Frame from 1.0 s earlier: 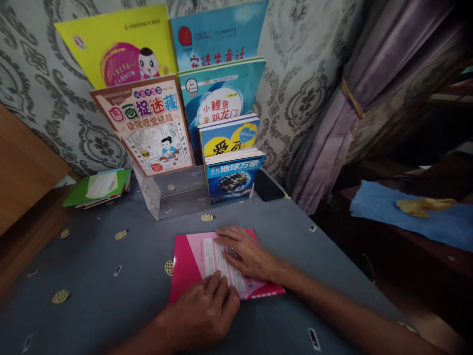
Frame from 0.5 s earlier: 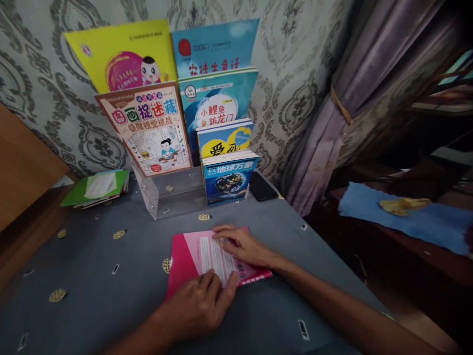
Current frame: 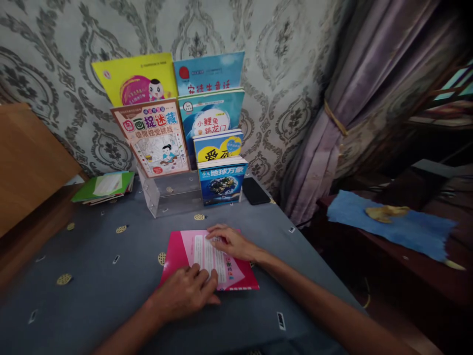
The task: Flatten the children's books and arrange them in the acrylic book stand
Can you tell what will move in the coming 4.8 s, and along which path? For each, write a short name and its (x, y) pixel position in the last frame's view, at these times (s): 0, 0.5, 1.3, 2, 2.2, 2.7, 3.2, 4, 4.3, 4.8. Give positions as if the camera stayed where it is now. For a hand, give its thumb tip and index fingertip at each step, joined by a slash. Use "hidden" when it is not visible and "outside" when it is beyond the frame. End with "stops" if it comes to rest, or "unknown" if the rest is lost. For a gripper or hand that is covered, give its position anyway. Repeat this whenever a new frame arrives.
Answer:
pink children's picture book: (208, 260) (209, 253) (189, 225) (186, 226) (190, 247) (205, 268) stops
left hand: (221, 296)/(216, 274) (202, 276)/(203, 271) (158, 218)/(170, 218) (147, 214)/(162, 212) (163, 220)/(160, 210) (169, 236)/(174, 235) (176, 241)/(181, 237) (177, 241)/(182, 235) (179, 236)/(183, 233) (193, 230)/(199, 231)
right hand: (211, 242)/(205, 240) (229, 232)/(224, 246) (215, 233)/(205, 226) (205, 236)/(200, 231) (206, 242)/(202, 239) (216, 260)/(218, 259) (189, 253)/(177, 241) (213, 220)/(207, 217) (217, 215)/(211, 211) (219, 210)/(214, 208)

